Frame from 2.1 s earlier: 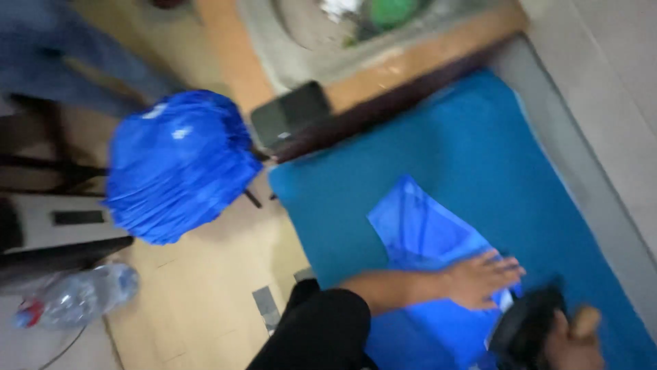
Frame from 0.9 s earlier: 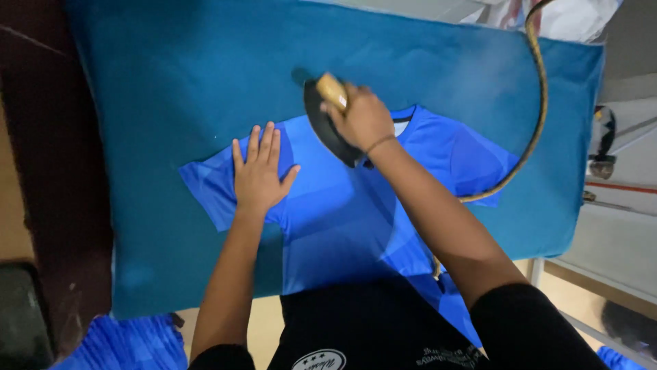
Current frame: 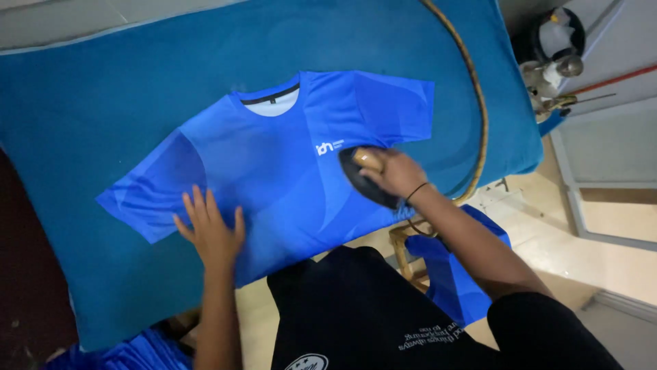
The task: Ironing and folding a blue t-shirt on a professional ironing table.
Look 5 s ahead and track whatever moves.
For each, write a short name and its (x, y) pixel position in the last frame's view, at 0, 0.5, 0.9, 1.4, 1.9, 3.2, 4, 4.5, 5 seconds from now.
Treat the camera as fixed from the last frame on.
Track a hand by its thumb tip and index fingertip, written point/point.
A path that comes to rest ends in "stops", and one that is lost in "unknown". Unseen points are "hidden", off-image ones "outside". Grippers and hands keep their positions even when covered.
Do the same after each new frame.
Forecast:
steam iron with wooden handle: (370, 173) (419, 182) (436, 181) (393, 173) (393, 173) (393, 173) (273, 173) (265, 206) (336, 167)
blue t-shirt: (287, 180) (275, 181) (275, 176) (261, 194) (324, 227) (235, 142) stops
left hand: (238, 209)/(205, 191) (223, 281)/(206, 291) (220, 276)/(226, 281) (190, 293)/(188, 290) (86, 226)/(78, 221) (266, 243)/(238, 216) (268, 211)/(241, 188) (228, 213)/(210, 192) (227, 211)/(208, 190)
right hand: (361, 176)/(366, 153) (396, 158)/(403, 139) (416, 160)/(438, 147) (376, 212)/(376, 209) unknown

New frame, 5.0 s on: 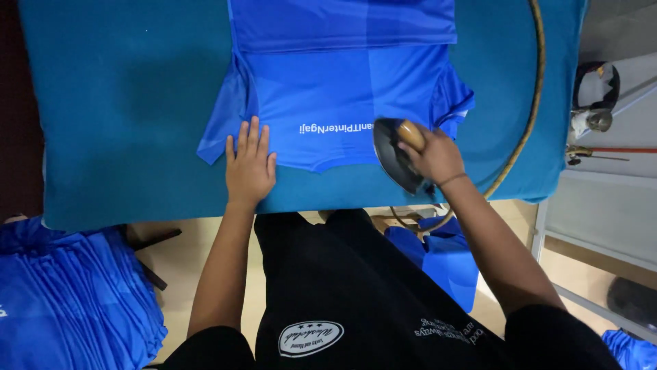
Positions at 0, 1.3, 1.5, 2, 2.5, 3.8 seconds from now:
steam iron with wooden handle: (402, 152) (502, 148) stops
blue t-shirt: (344, 77) (356, 144) (389, 199) (431, 265) (432, 274) (455, 250)
left hand: (274, 154)/(264, 126) (204, 156)/(206, 155) (264, 139)/(265, 145) (431, 200)/(435, 197) (447, 199)/(442, 193) (383, 203)/(380, 195)
right hand: (400, 145)/(411, 121) (459, 207)/(454, 203) (527, 233)/(514, 233) (504, 342)/(501, 340) (492, 353)/(491, 351) (449, 312)/(442, 320)

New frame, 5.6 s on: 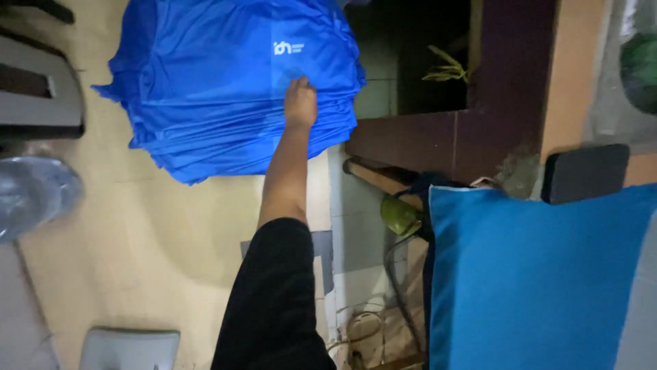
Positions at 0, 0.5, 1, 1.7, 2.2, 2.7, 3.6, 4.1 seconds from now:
blue t-shirt: hidden (226, 98) outside outside outside (444, 357) outside (556, 349)
left hand: (308, 96)/(311, 92) (314, 138)/(313, 139) outside/(509, 364) outside (498, 322)/(539, 327) (440, 305)/(463, 301) outside (593, 291)/(626, 295)

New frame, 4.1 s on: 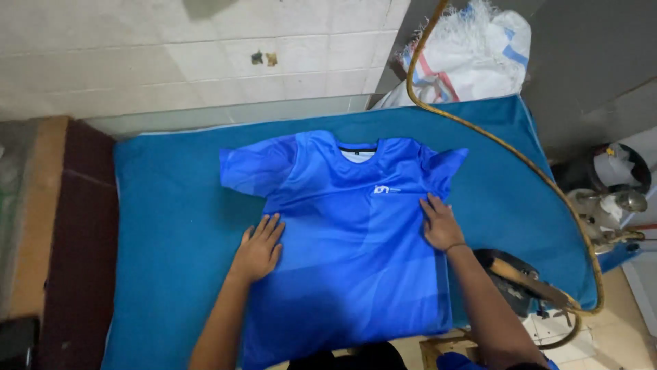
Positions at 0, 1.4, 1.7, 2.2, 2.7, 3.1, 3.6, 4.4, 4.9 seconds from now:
steam iron with wooden handle: (513, 282) (513, 282) (513, 282) (513, 282) (513, 282) (517, 306) (476, 325) (430, 218) (445, 306)
blue t-shirt: (349, 247) (333, 249) (339, 263) (353, 266) (362, 269) (356, 257) (353, 255) (348, 281) (357, 266)
left hand: (280, 246)/(281, 222) (238, 353)/(237, 348) outside/(223, 365) (407, 235)/(416, 221) (440, 240)/(445, 202) outside/(457, 363) (425, 207)/(438, 193) outside (321, 367)/(308, 349)
right hand: (425, 222)/(421, 200) (499, 327)/(508, 327) (457, 347)/(461, 348) (453, 362)/(459, 362) (481, 347)/(505, 345) (523, 322)/(520, 293) (462, 337)/(480, 320) (427, 207)/(440, 196) (442, 317)/(440, 297)

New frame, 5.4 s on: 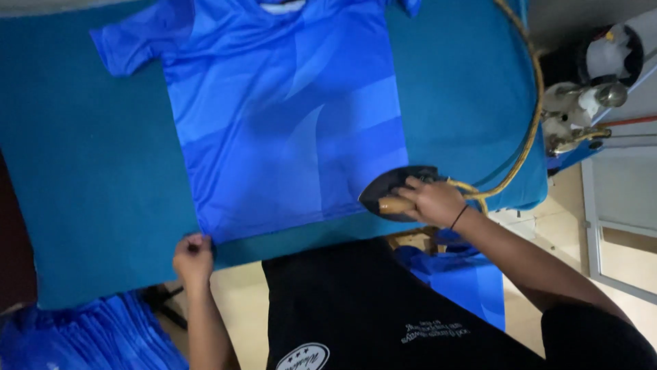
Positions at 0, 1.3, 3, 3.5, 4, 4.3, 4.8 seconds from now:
steam iron with wooden handle: (400, 194) (416, 165) (292, 208) (281, 164) (230, 40) (233, 109) (220, 94)
blue t-shirt: (293, 118) (315, 128) (339, 100) (297, 84) (306, 84) (310, 89) (306, 84)
left hand: (206, 237)/(200, 237) (236, 235)/(225, 230) (234, 38)/(209, 22) (236, 186)/(229, 184) (277, 212)/(255, 193) (256, 215)/(248, 216) (250, 210)/(245, 213)
right hand: (407, 214)/(399, 193) (410, 165)/(416, 137) (284, 233)/(277, 210) (269, 163)/(271, 136) (201, 35)/(202, 4) (210, 110)/(204, 79) (199, 97)/(196, 73)

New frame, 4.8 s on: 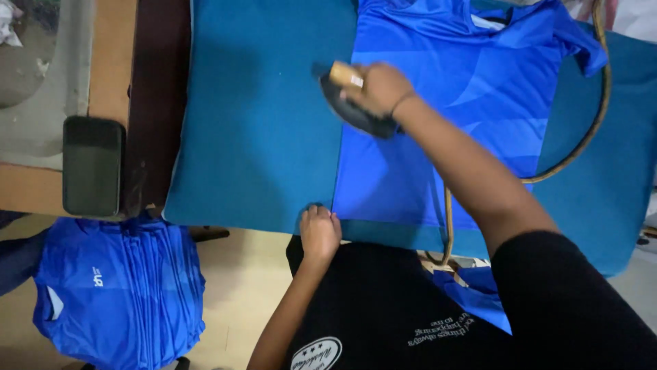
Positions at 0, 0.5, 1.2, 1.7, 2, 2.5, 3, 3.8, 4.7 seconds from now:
steam iron with wooden handle: (356, 99) (347, 184) (343, 213) (460, 186) (506, 179) (384, 212) (520, 228) (550, 232) (467, 284)
blue t-shirt: (447, 118) (450, 126) (450, 126) (469, 134) (478, 142) (478, 142) (447, 139) (423, 158) (429, 140)
left hand: (334, 214)/(328, 215) (334, 228)/(325, 230) (233, 216)/(229, 225) (372, 253)/(377, 219) (351, 226)/(345, 201) (308, 216)/(297, 204) (305, 201)/(289, 181) (269, 251)/(264, 255) (523, 162)/(546, 149)
right hand: (342, 96)/(346, 74) (328, 196)/(332, 169) (324, 235)/(329, 207) (459, 170)/(478, 170) (508, 165)/(523, 167) (366, 225)/(373, 202) (532, 209)/(551, 205) (466, 281)/(470, 286) (471, 283)/(486, 262)

